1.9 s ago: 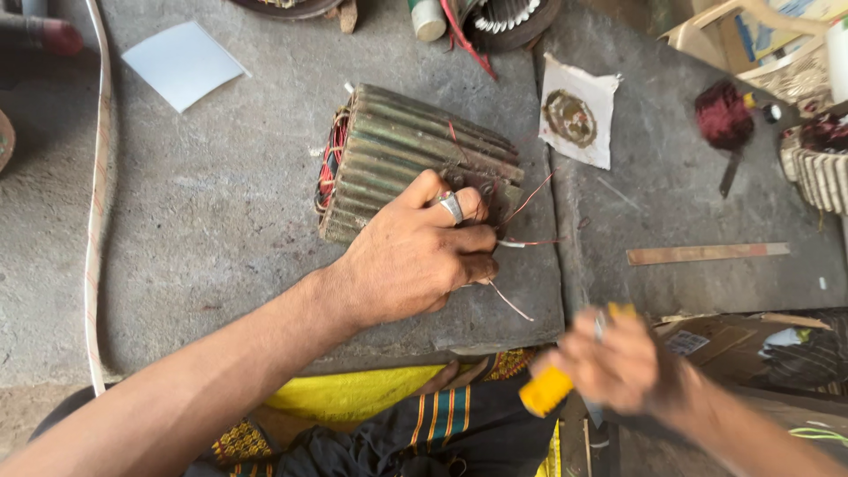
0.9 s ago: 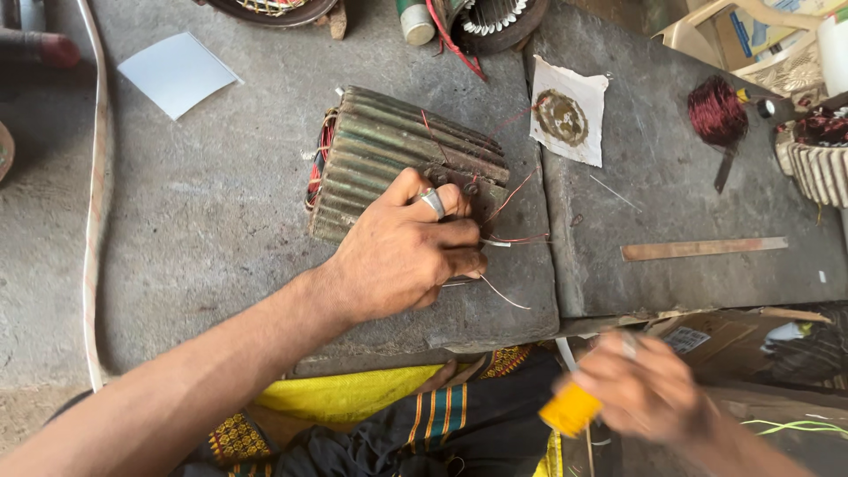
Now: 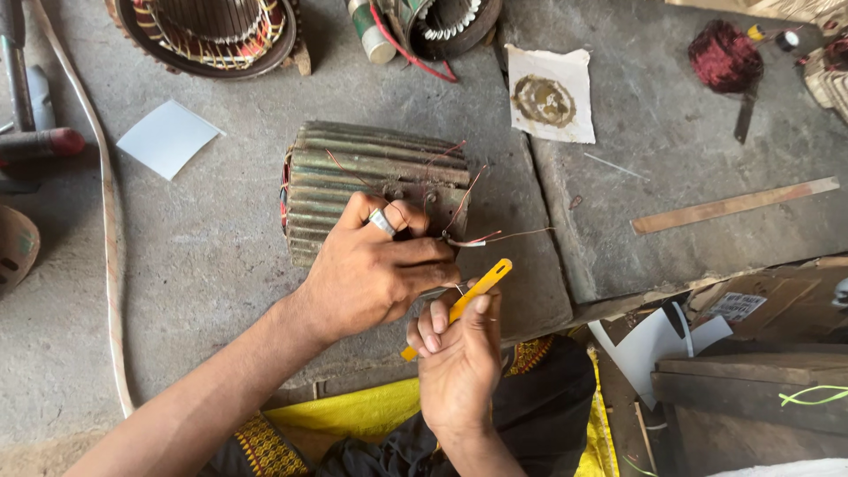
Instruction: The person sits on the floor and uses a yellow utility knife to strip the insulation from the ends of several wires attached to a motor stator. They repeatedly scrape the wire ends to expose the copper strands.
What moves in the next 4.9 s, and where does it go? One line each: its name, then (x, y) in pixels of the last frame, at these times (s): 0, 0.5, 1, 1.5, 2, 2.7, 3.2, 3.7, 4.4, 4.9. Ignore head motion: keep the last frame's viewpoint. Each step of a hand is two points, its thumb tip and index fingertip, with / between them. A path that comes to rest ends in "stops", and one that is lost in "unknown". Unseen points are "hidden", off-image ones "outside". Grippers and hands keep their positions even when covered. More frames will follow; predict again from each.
yellow utility knife: (458, 309) (691, 440) (476, 293) (511, 317) (489, 336) (457, 291) (399, 466) (399, 466) (446, 402) (495, 337)
thin copper lead wire: (460, 289) (476, 297) (467, 304) (472, 297) (476, 296) (481, 283) (484, 273) (485, 279) (427, 271) (403, 290)
left hand: (422, 296)/(452, 275) (415, 294)/(451, 277) (418, 293)/(450, 275) (414, 288)/(451, 272) (417, 288)/(452, 275) (417, 292)/(449, 281) (427, 286)/(456, 276) (445, 295)/(455, 277) (438, 331)/(456, 312) (385, 340)/(380, 332)
right hand: (490, 299)/(465, 291) (667, 423)/(662, 405) (482, 328)/(490, 265) (491, 325)/(505, 323) (490, 337)/(533, 318) (460, 289)/(464, 287) (545, 345)/(561, 336) (409, 448)/(411, 421) (391, 438)/(396, 429) (468, 309)/(465, 291)

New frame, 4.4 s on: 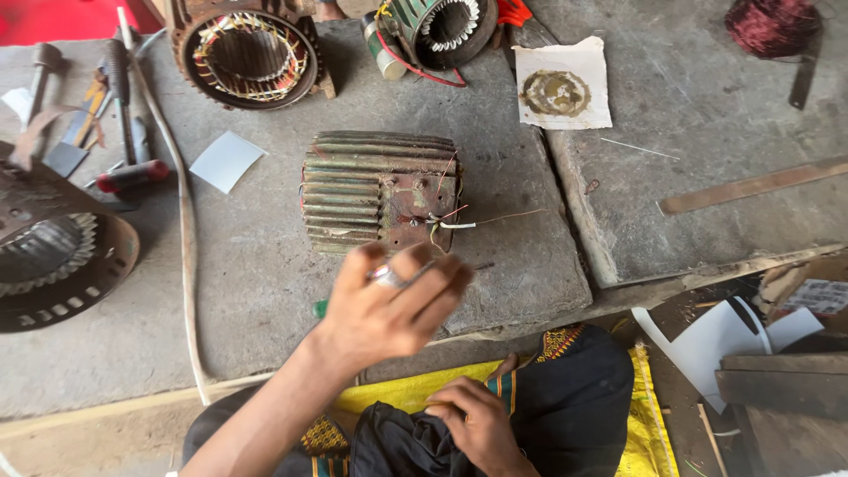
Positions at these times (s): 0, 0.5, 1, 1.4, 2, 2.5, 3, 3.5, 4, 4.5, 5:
yellow utility knife: (454, 351) (481, 285) (445, 326) (460, 263) (486, 296) (508, 323) (435, 307) (443, 272) (450, 269) (417, 277) (402, 284)
thin copper lead wire: (435, 238) (432, 266) (438, 270) (432, 269) (431, 272) (425, 278) (419, 285) (413, 291) (413, 296) (456, 273) (463, 271)
left hand: (448, 291)/(458, 272) (417, 308)/(413, 302) (425, 311)/(430, 305) (425, 315)/(432, 311) (425, 318)/(431, 311) (412, 317)/(418, 312) (406, 318)/(411, 315) (404, 323)/(409, 320) (408, 321)/(410, 316) (454, 323)/(446, 307) (461, 329)/(452, 302)
right hand: (437, 408)/(441, 400) (486, 280)/(484, 263) (483, 310)/(469, 295) (501, 277)/(488, 265) (499, 287)/(477, 276) (497, 318)/(497, 303) (424, 303)/(432, 295) (437, 293)/(440, 287) (448, 286)/(453, 285) (494, 259)/(465, 235) (505, 270)/(466, 257)

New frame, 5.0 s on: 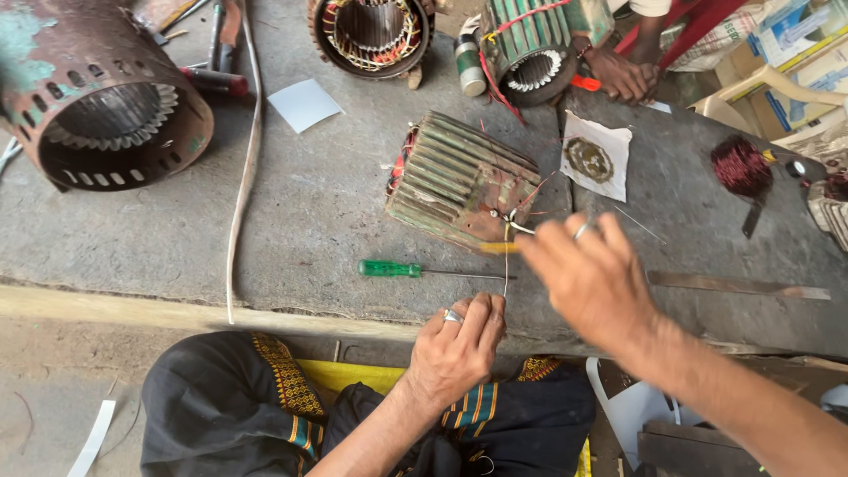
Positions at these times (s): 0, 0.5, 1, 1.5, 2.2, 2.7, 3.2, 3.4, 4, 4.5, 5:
yellow utility knife: (511, 248) (524, 256) (587, 319) (518, 277) (516, 251) (511, 256) (505, 261) (594, 318) (538, 312) (495, 308) (515, 333)
thin copper lead wire: (506, 269) (504, 271) hidden hidden (523, 256) (525, 255) (528, 256) (529, 256) (541, 245) (525, 252) (509, 260)
left hand: (491, 319)/(494, 292) (487, 321)/(490, 295) (485, 277)/(498, 241) (480, 252)/(512, 236) (504, 255)/(514, 241) (493, 250)/(515, 248) (488, 256)/(511, 247) (491, 252)/(516, 249) (508, 256)/(527, 238) (505, 257)/(516, 246) (485, 253)/(509, 253)
right hand: (554, 272)/(524, 254) (568, 279)/(533, 264) (592, 328)/(589, 308) (497, 325)/(534, 253) (498, 282)/(535, 240) (555, 304)/(572, 281) (494, 273)/(524, 245) (547, 281)/(568, 260) (535, 264)/(553, 257) (511, 262)/(505, 262) (522, 299)/(528, 293)

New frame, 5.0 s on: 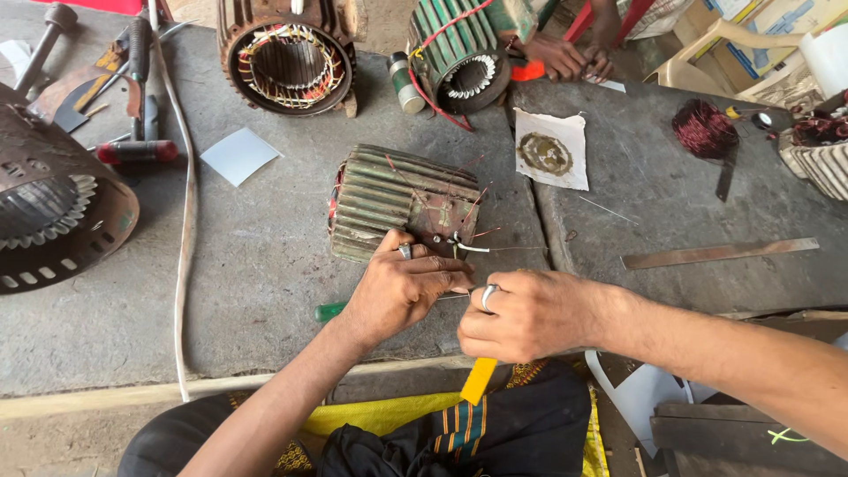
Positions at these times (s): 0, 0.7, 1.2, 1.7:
yellow utility knife: (484, 367) (500, 292) (482, 290) (676, 327)
thin copper lead wire: (468, 290) (477, 291) (481, 287) (485, 284)
right hand: (485, 330)/(489, 324) (457, 313)/(494, 283) (468, 284)/(476, 283) (630, 367)/(609, 356)

